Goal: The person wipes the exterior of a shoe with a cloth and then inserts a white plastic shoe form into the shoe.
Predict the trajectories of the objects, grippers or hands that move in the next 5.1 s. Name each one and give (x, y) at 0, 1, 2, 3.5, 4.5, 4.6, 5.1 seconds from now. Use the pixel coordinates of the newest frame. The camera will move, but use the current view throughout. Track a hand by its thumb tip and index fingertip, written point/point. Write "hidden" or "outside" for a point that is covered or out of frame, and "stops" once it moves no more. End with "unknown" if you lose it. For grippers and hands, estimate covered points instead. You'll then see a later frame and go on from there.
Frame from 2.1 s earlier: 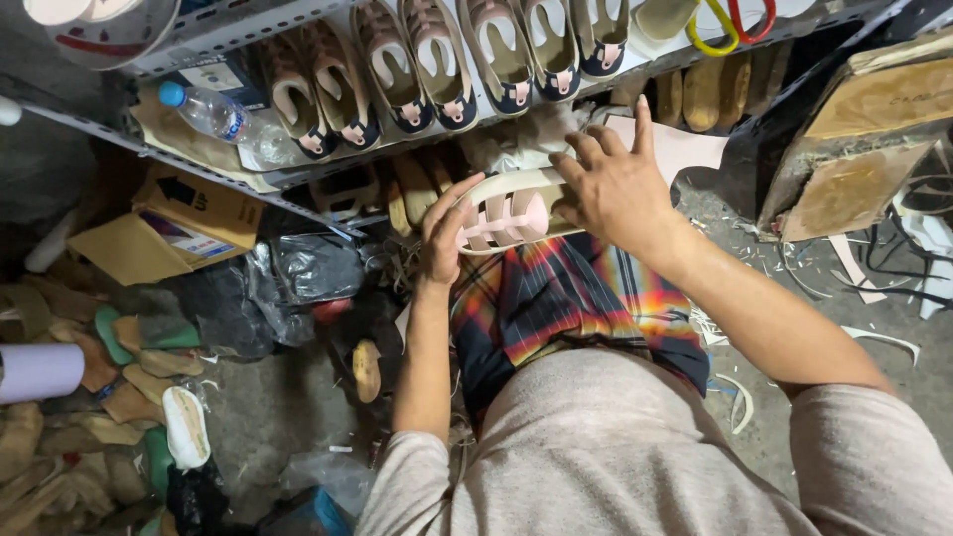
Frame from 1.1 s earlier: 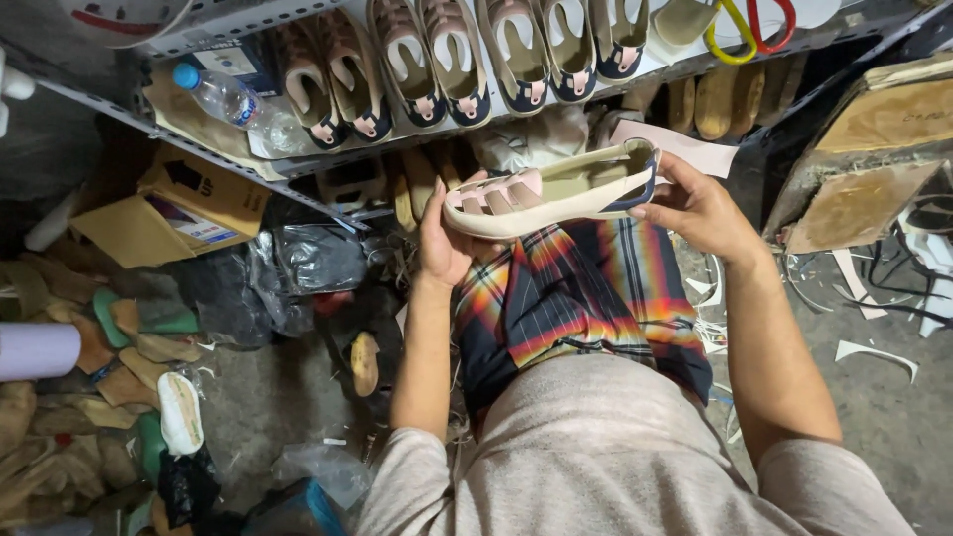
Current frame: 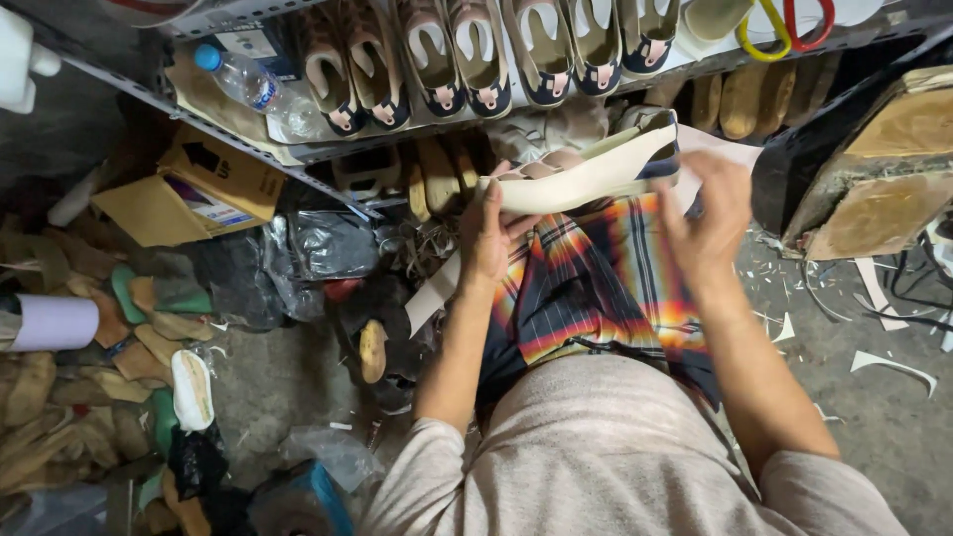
cream, pink and navy shoe: (584, 171) (599, 176) (568, 172) (565, 184) (570, 200) stops
left hand: (488, 186)/(501, 166) (497, 181)/(508, 174) (450, 178)/(498, 186) (515, 168)/(569, 164) (531, 191)/(595, 210) stops
right hand: (654, 185)/(669, 164) (570, 251)/(572, 239) (684, 176)/(664, 158) (618, 174)/(608, 149) (589, 192)/(584, 180) (587, 190)/(581, 178) (582, 192)/(581, 197)

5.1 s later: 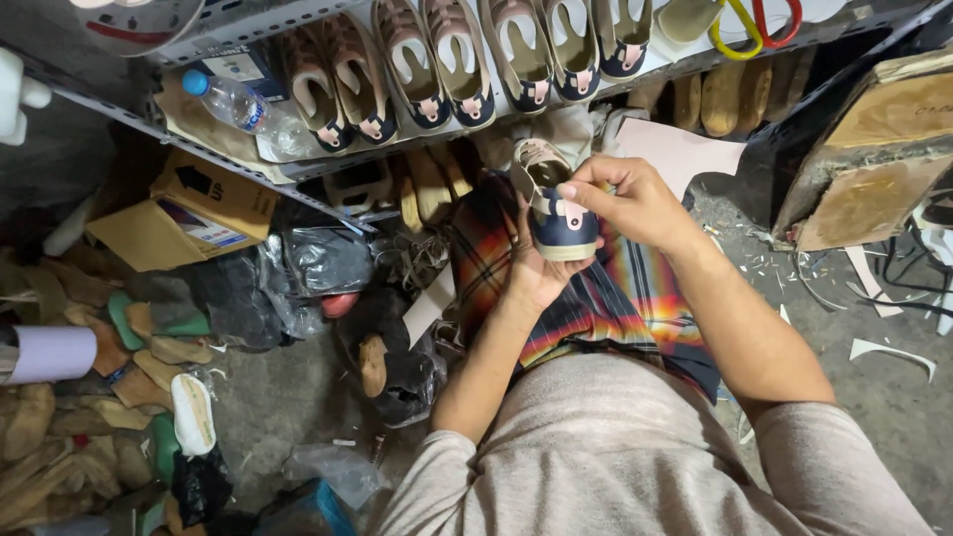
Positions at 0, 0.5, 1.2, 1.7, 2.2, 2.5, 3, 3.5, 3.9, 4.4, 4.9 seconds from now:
cream, pink and navy shoe: (554, 203) (537, 195) (550, 193) (521, 187) (518, 159) (523, 141) (539, 96) (549, 89) (552, 86) (547, 92) (545, 91)
left hand: (517, 199)/(576, 211) (502, 195)/(569, 202) (462, 212)/(488, 186) (468, 201)/(471, 200) (470, 202)/(472, 190) (466, 213)/(462, 193) (467, 210)/(467, 188) (475, 212)/(468, 187) stops
right hand: (564, 192)/(563, 197) (615, 148)/(602, 147) (633, 197)/(630, 157) (614, 192)/(603, 170) (713, 71)/(711, 74) (791, 35)/(792, 29) outside/(830, 0) (788, 1)/outside (773, 6)/outside outside outside

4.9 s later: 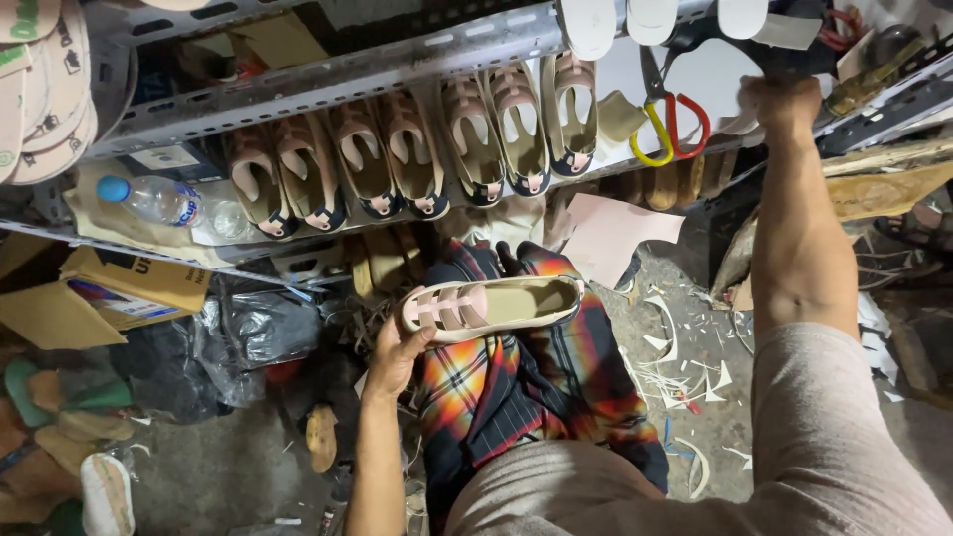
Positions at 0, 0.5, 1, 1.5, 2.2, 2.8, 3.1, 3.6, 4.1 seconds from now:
cream, pink and navy shoe: (493, 307) (490, 318) (503, 440) (503, 440) (503, 440) (503, 440) (503, 440) (503, 440) (477, 396)
white plastic shoe form: (715, 77) (745, 80) (769, 141) (519, 324) (509, 307) (506, 331) (499, 333) (497, 343) (532, 321)
left hand: (431, 328)/(422, 289) (433, 328)/(422, 289) (405, 320)/(393, 300) (487, 318)/(488, 295) (494, 319)/(496, 313) (498, 324)/(514, 330) (496, 322)/(508, 335) (508, 326)/(511, 347) (453, 308)/(455, 279)
right hand: (741, 85)/(750, 86) (793, 80)/(805, 93) (835, 158)/(821, 171) (532, 285)/(528, 288) (525, 359)/(549, 307) (511, 392)/(521, 343) (513, 400)/(517, 348) (508, 416)/(503, 320) (542, 377)/(541, 315)

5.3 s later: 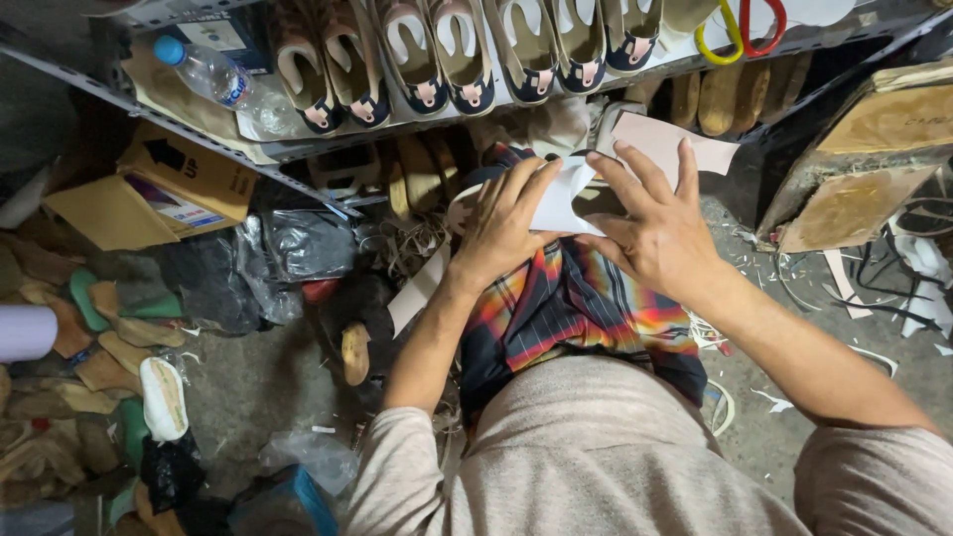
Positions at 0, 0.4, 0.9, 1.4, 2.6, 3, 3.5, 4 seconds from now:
left hand: (569, 231)/(560, 160) (569, 227)/(556, 155) (563, 239)/(569, 165) (560, 247)/(560, 162) (530, 246)/(531, 180) (533, 247)/(532, 177) (568, 231)/(569, 218) (563, 233)/(564, 222)
right hand: (580, 235)/(596, 218) (580, 229)/(593, 218) (582, 258)/(579, 172) (596, 255)/(598, 167) (584, 233)/(563, 187) (583, 226)/(572, 194) (582, 194)/(585, 180) (572, 198)/(579, 177)

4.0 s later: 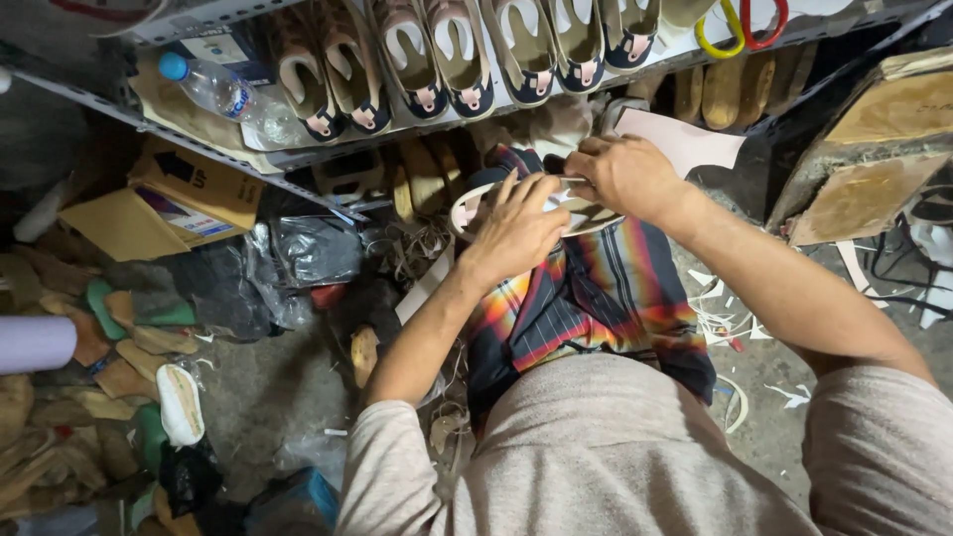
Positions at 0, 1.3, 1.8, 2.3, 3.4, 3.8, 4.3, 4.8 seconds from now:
left hand: (565, 234)/(565, 224) (555, 245)/(539, 165) (554, 246)/(548, 172) (554, 243)/(547, 176) (551, 246)/(547, 172) (555, 249)/(547, 177) (546, 247)/(535, 173) (512, 251)/(489, 182)
right hand: (573, 199)/(580, 177) (562, 191)/(570, 195) (612, 195)/(597, 184) (610, 217)/(610, 209) (601, 216)/(590, 204) (653, 173)/(635, 169) (645, 210)/(635, 208) (625, 242)/(601, 195)

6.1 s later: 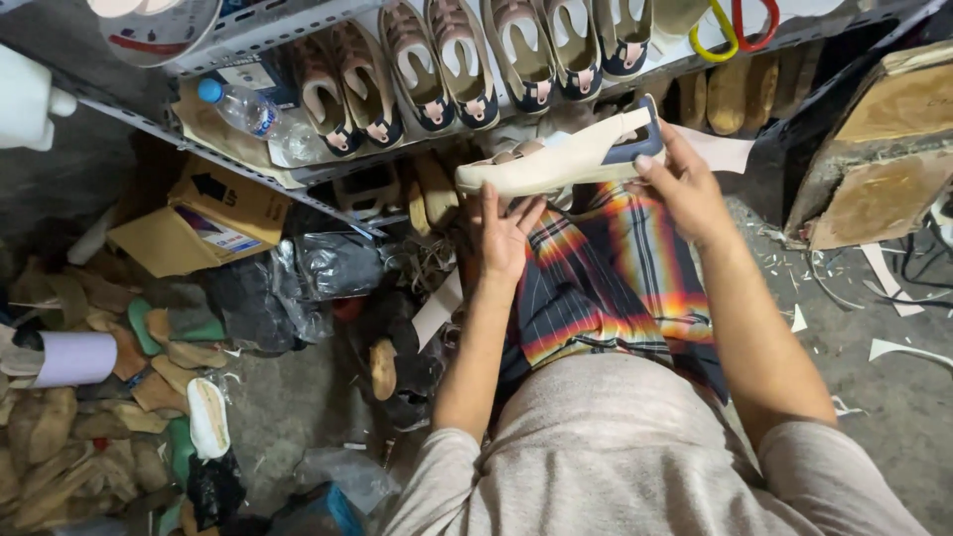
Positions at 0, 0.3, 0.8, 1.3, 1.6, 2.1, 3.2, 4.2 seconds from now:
cream, pink and navy shoe: (566, 159) (561, 156) (575, 179) (561, 165) (563, 167) (566, 166) (566, 187) (565, 204)
white plastic shoe form: (557, 140) (556, 137) (581, 169) (569, 151) (571, 147) (575, 144) (578, 169) (579, 186)
left hand: (490, 188)/(487, 176) (528, 186)/(477, 165) (462, 190)/(492, 166) (513, 188)/(551, 184) (527, 182)/(554, 179) (531, 182)/(564, 175) (528, 201)/(561, 199) (526, 205)/(551, 217)
right hand: (645, 155)/(654, 119) (642, 163)/(658, 120) (657, 186)/(668, 120) (657, 120)/(644, 93) (575, 135)/(579, 130) (576, 126)/(584, 144) (603, 139)/(606, 154) (612, 169)/(636, 185)

